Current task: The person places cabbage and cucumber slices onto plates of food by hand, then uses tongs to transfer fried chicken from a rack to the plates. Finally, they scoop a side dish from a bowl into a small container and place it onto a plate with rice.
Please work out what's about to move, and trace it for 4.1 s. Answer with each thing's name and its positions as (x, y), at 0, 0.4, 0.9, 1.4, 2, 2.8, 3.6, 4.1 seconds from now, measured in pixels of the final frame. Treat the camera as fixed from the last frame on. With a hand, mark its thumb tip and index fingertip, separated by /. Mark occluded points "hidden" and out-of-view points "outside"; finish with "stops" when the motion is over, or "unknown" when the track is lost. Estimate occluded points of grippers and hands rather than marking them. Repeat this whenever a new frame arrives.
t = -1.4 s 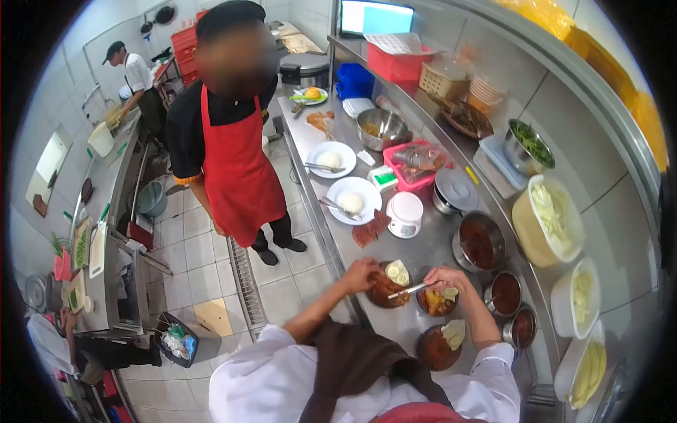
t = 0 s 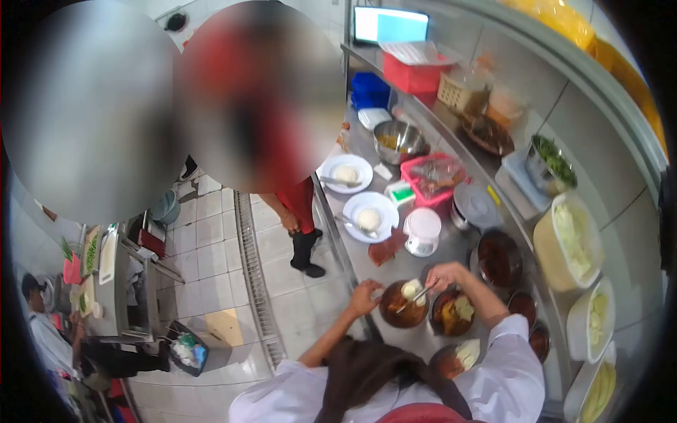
long metal tongs: (416, 297) (446, 323) (473, 375) (469, 354) (472, 354) (477, 389) (479, 402) (475, 401)
fried chicken piece: (400, 309) (427, 327) (451, 378) (449, 361) stops
left hand: (379, 298)/(383, 285) (384, 295)/(390, 286) (404, 321)/(410, 314) (405, 356)/(413, 347) (453, 365)/(450, 358) (447, 361)/(446, 359) (443, 372)/(446, 361) (444, 373)/(451, 361)
right hand: (427, 286)/(431, 293) (462, 314)/(464, 323) (479, 366)/(481, 373) (473, 342)/(477, 351) (481, 343)/(479, 349) (481, 392)/(476, 390) (480, 408)/(476, 404) (477, 407)/(472, 404)

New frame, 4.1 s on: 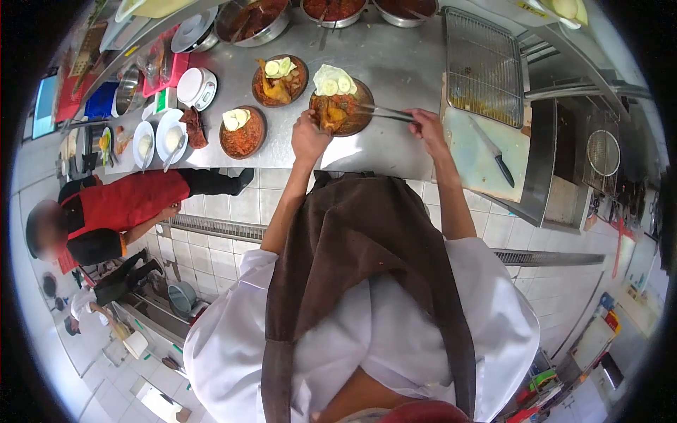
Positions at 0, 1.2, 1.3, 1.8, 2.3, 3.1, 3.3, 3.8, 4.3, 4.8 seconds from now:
long metal tongs: (385, 112) (449, 95) (451, 86) stops
fried chicken piece: (332, 113) (347, 110) (347, 110) (347, 110) (347, 110) (347, 110) (347, 110) (347, 110) (347, 110) hidden
empty white plate: (195, 29) (195, 29) (195, 29) (195, 29) (195, 29) (195, 29) (195, 29) (195, 29) (191, 37) (179, 39)
left hand: (326, 127)/(314, 114) (217, 199)/(215, 198) (200, 196)/(197, 195) (182, 118)/(182, 114) (204, 119)/(193, 107) (208, 124)/(193, 107) (197, 140)/(187, 123) (168, 75)/(167, 70) (173, 47)/(177, 45) (157, 47)/(160, 45)
right hand: (414, 111)/(405, 114) (469, 103)/(480, 109) (476, 103)/(489, 108) (248, 69)/(248, 61) (192, 27)/(189, 20) (187, 87)/(188, 86) (178, 82)/(177, 75) (200, 42)/(200, 42) (194, 40)/(206, 35) (201, 31)/(194, 22)

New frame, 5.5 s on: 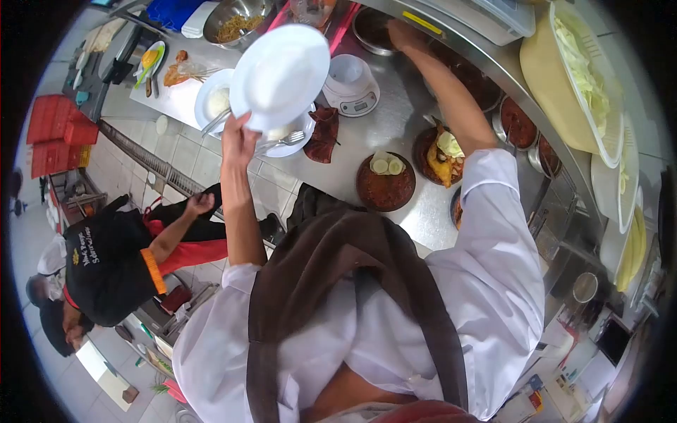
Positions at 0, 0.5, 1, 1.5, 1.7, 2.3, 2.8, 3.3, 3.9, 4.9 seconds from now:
empty white plate: (279, 77) (241, 124) (234, 124) (226, 137) (223, 139) (219, 146) (227, 139) (224, 143) (231, 138) (234, 138)
small metal serving tongs: hidden hidden (404, 37) (365, 68) (391, 34) (397, 24) (408, 28) (400, 28) (400, 24) (367, 71)
left hand: (247, 112)/(251, 101) (225, 162)/(226, 151) (219, 162)/(221, 152) (214, 175)/(214, 166) (213, 177)/(213, 169) (210, 186)/(209, 178) (215, 176)/(215, 172) (213, 181)/(212, 172) (219, 174)/(218, 165) (222, 173)/(221, 166)
right hand: (390, 20)/(393, 14) (409, 29)/(410, 19) (418, 22)/(427, 12) (386, 69)/(386, 61) (408, 37)/(410, 32) (415, 34)/(417, 28) (422, 27)/(427, 19) (412, 36)/(416, 27) (418, 30)/(417, 17) (385, 73)/(388, 69)

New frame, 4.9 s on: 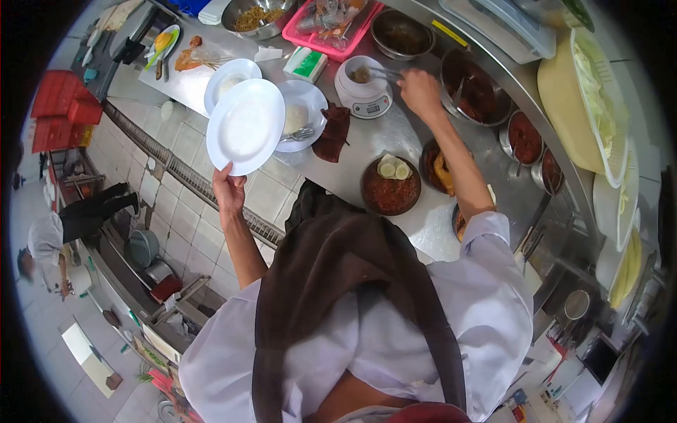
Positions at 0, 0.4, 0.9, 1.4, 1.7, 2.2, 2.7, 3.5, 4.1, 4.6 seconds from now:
small metal serving tongs: (385, 74) (395, 55) (377, 67) (376, 68) (383, 56) (391, 59) (424, 44) (372, 69) (391, 56) (422, 41)
right hand: (403, 78)/(406, 75) (406, 61)/(410, 58) (393, 70)/(392, 67) (391, 71)/(390, 68) (401, 63)/(401, 59) (410, 68)/(410, 62) (434, 40)/(436, 40) (384, 72)/(385, 71) (407, 61)/(408, 54) (437, 36)/(447, 28)

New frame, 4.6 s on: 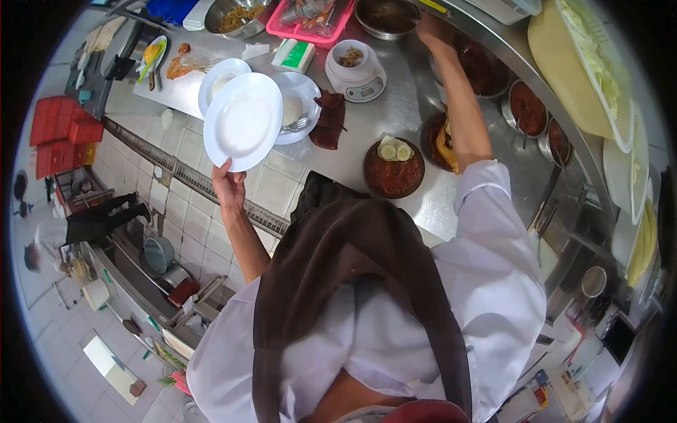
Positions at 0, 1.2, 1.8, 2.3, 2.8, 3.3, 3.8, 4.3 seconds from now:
small white bowl: (350, 57) (354, 58) (396, 107) (502, 209) (520, 211) (392, 93) (350, 59) (350, 59)
empty white plate: (243, 122) (258, 111) (281, 73) (323, 63) (304, 64) (283, 72) (229, 99) (208, 122)
left hand: (229, 158)/(228, 150) (240, 145)/(239, 133) (251, 103)/(253, 91) (280, 83)/(285, 71) (264, 85)/(269, 73) (246, 98)/(250, 82) (208, 134)/(208, 121) (196, 158)/(193, 148)
right hand: (421, 10)/(431, 2) (364, 59)/(371, 60) (407, 109)/(408, 112) (499, 211)/(510, 211) (520, 215)/(520, 225) (399, 95)/(404, 101) (369, 51)/(377, 57) (357, 112)/(351, 96)

